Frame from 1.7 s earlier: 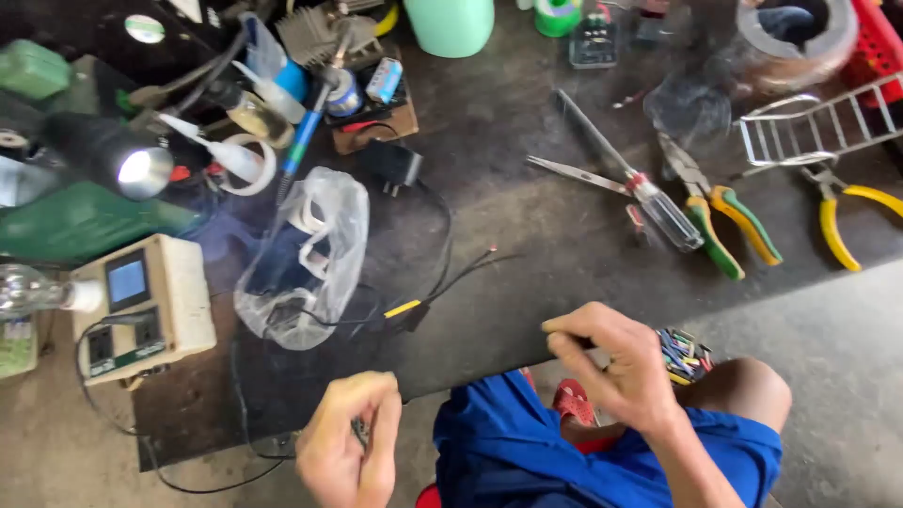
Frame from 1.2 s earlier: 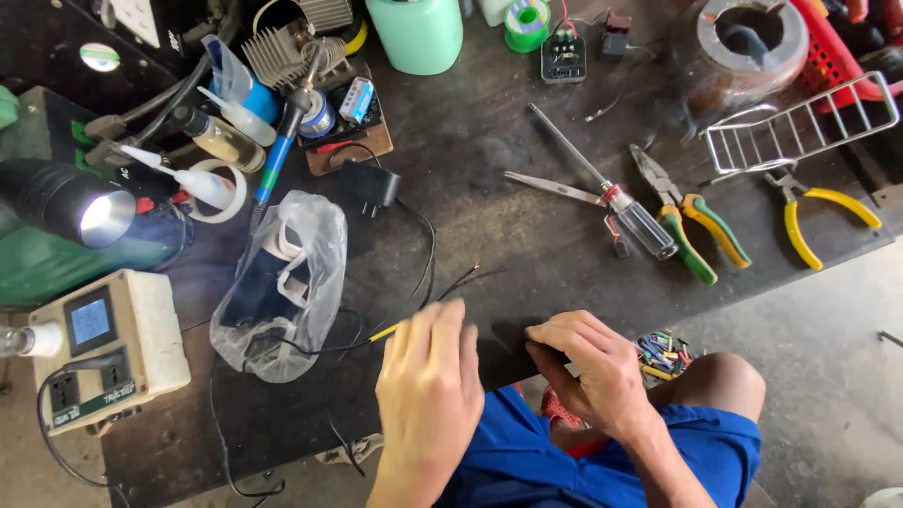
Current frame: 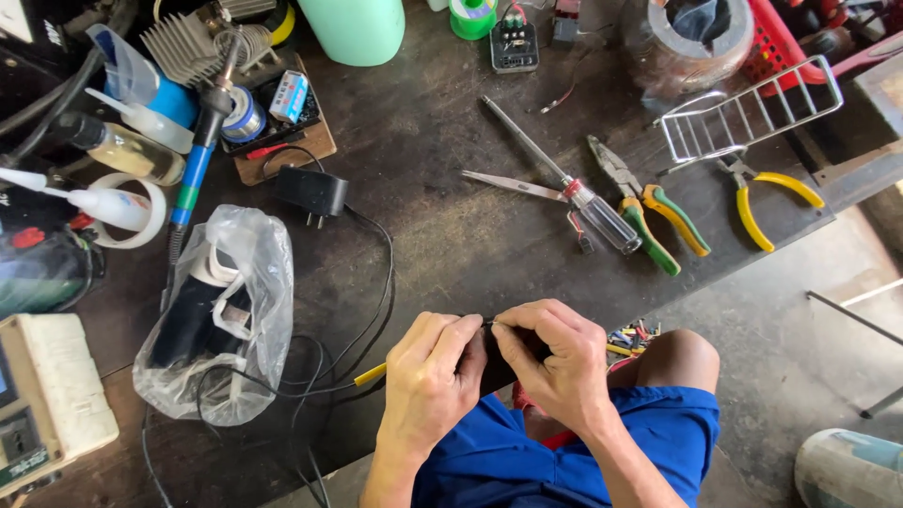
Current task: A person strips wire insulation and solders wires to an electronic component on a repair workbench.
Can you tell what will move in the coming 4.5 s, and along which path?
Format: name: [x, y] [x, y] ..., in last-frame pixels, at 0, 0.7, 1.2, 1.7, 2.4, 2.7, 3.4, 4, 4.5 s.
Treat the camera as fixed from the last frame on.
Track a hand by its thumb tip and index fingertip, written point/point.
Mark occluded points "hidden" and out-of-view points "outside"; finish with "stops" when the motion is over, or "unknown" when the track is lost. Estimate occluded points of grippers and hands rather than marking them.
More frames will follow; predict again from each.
black adapter cable with yellow sleeve: [368, 375] [398, 398] [402, 422] [417, 426] [418, 424] [423, 426] [424, 423] [337, 427] [313, 414]
left hand: [473, 324]/[479, 323] [502, 357]/[511, 362] [509, 376]/[516, 382] [515, 382]/[524, 388] [529, 392]/[534, 397] [522, 386]/[526, 393] [524, 391]/[527, 402] [455, 376]/[460, 371] [429, 372]/[433, 357]
right hand: [501, 325]/[500, 327] [521, 355]/[514, 365] [528, 388]/[586, 407] [536, 396]/[588, 420] [532, 408]/[568, 377] [537, 400]/[544, 392] [537, 397]/[547, 392] [536, 371]/[532, 376] [251, 153]/[231, 111]

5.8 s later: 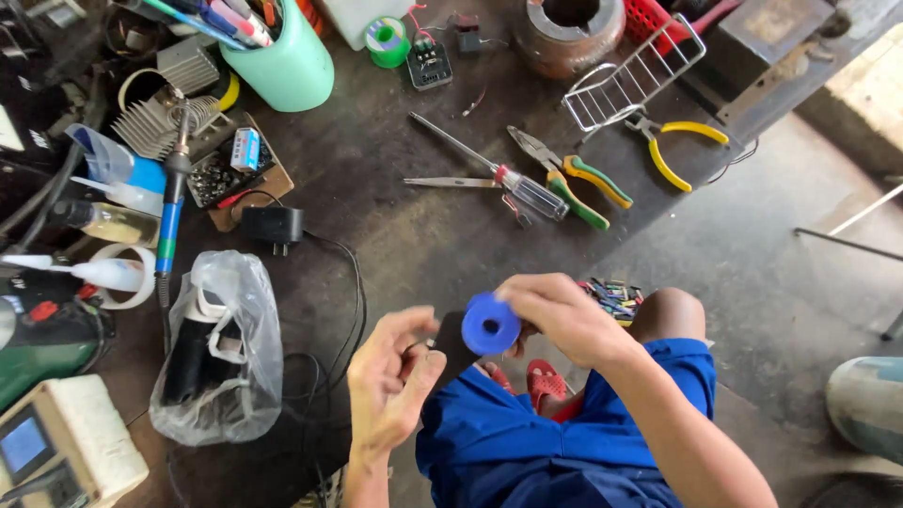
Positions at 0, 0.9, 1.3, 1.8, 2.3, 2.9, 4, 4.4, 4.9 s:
black adapter cable with yellow sleeve: [339, 402] [370, 403] [362, 388] [348, 470] [353, 477] [294, 506] [324, 489] stops
blue solder wire spool: [490, 325] [462, 321] stops
blue soldering iron: [174, 196] [174, 196] [174, 196] [174, 196] [180, 207] [197, 199] [200, 184] [213, 179] [216, 178]
left hand: [440, 354]/[432, 318] [468, 314]/[463, 288] [458, 305]/[456, 274] [428, 429]/[445, 401] [429, 451]/[443, 439] [374, 474]/[385, 460] [400, 445]/[407, 444] [403, 436]/[412, 437] [411, 433]/[415, 431]
right hand: [499, 296]/[501, 325] [503, 314]/[502, 312] [512, 339]/[513, 338] [543, 276]/[541, 269] [223, 232]/[138, 213] [167, 205]/[166, 211] [166, 192]/[175, 193] [182, 183]/[197, 189] [186, 180]/[200, 186]

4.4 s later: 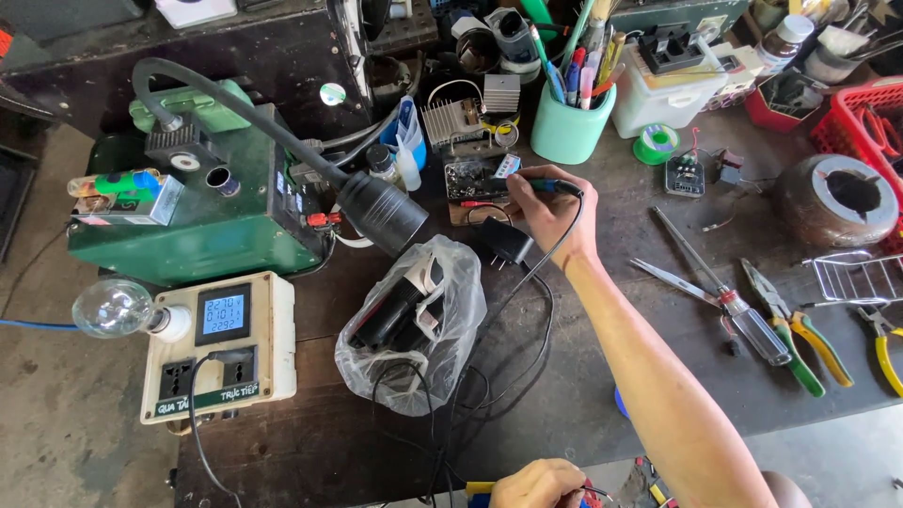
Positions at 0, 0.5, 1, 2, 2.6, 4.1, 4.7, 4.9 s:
black adapter cable with yellow sleeve: [478, 487] [478, 486] [478, 485] [480, 482] [483, 481] [554, 489] [529, 468] [529, 468]
blue soldering iron: [525, 185] [524, 184] [513, 189] [497, 219] [520, 190] outside outside outside
left hand: [575, 480]/[586, 485] [581, 481]/[587, 481] [573, 478]/[585, 481] [576, 483]/[586, 475] [570, 484]/[588, 476] outside/[682, 477] outside outside
right hand: [512, 178]/[509, 186] [512, 177]/[511, 185] [503, 187]/[506, 186] [499, 224]/[474, 216] [505, 178]/[506, 188] outside outside outside

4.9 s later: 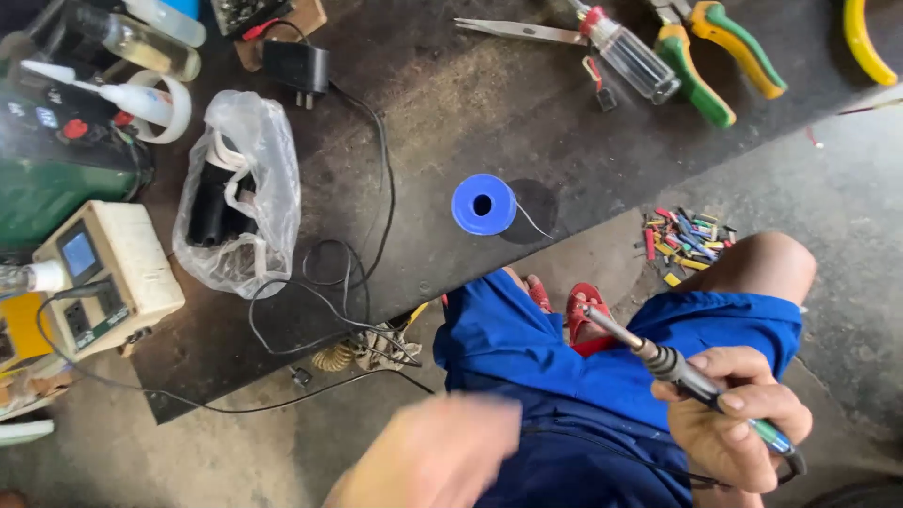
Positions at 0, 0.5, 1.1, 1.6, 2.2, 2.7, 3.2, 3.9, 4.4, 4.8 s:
black adapter cable with yellow sleeve: [416, 312] [382, 334] [416, 323] [477, 253] [430, 300] [494, 317] [523, 298] [534, 302] [538, 296] [538, 295]
blue solder wire spool: [483, 205] [483, 205] [486, 204] [577, 193] [567, 210] [541, 221] stops
blue soldering iron: [691, 378] [732, 338] [684, 304] [697, 269] [676, 198] [671, 204] [774, 270] [730, 325] [715, 325] [711, 327]
left hand: [494, 435]/[497, 385] [445, 292]/[454, 287] [508, 243]/[515, 231] [503, 227]/[513, 222] [550, 203]/[565, 198] [523, 292]/[527, 275] [553, 282]/[550, 287] [567, 281]/[567, 280] [573, 282]/[573, 276] [573, 282]/[573, 276]
right hand: [738, 427]/[729, 403] [750, 381]/[770, 363] [697, 336]/[713, 326] [699, 298]/[726, 292] [696, 243]/[691, 235] [711, 242]/[689, 226] [797, 286]/[803, 275] [725, 336]/[754, 323] [707, 332]/[737, 322] [705, 334]/[736, 325]

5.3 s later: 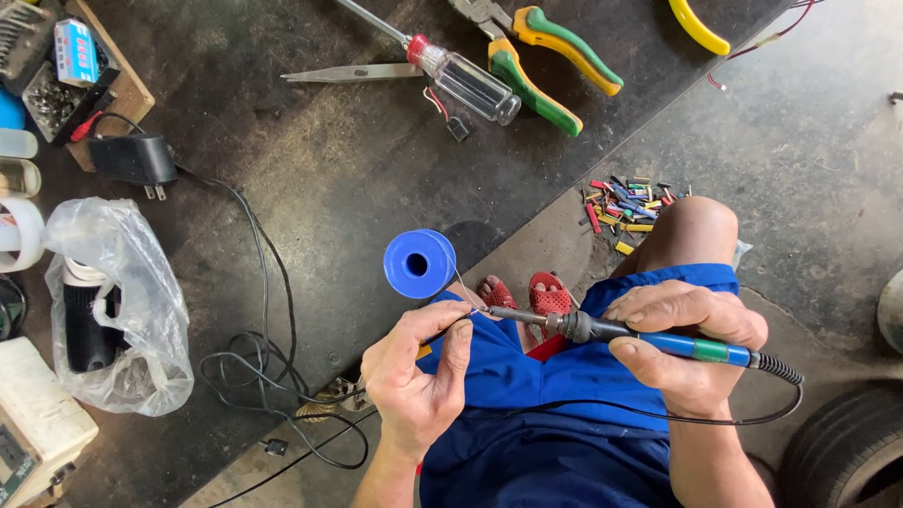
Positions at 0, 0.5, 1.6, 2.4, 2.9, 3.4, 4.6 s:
left hand: [462, 324]/[461, 313] [465, 323]/[463, 312] [467, 322]/[466, 309] [467, 323]/[464, 310] [472, 329]/[472, 322] stops

